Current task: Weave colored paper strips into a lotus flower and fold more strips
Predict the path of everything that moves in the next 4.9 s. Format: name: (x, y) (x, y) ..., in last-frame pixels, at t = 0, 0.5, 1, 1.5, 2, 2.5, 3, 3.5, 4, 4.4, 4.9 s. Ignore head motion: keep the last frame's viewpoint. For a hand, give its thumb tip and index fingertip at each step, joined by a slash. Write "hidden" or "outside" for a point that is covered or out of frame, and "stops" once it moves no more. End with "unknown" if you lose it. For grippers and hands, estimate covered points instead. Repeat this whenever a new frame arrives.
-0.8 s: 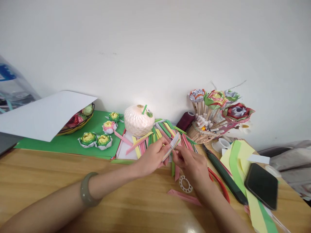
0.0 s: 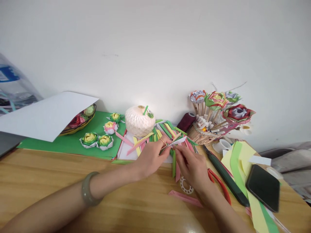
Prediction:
bundle of folded white and colored paper strips: (174, 144) (174, 146) (175, 141) (175, 141) (182, 146) (182, 144) (182, 145) (178, 143) (172, 147) (175, 148) (177, 144)
left hand: (169, 148)/(172, 148) (169, 149)/(172, 147) (170, 142)/(172, 143) (172, 147)/(172, 143) (167, 148)/(176, 150) (170, 148)/(177, 148) (171, 150)/(177, 150) (172, 152)/(175, 145) (171, 139)/(174, 139) (174, 146)/(175, 142) (175, 146)/(174, 145)
right hand: (177, 151)/(173, 151) (174, 156)/(169, 156) (175, 152)/(170, 155) (177, 149)/(172, 150) (177, 147)/(176, 158) (176, 150)/(171, 148) (177, 150)/(174, 150) (177, 145)/(174, 150) (175, 150)/(172, 153) (176, 147)/(175, 153) (177, 146)/(179, 139)

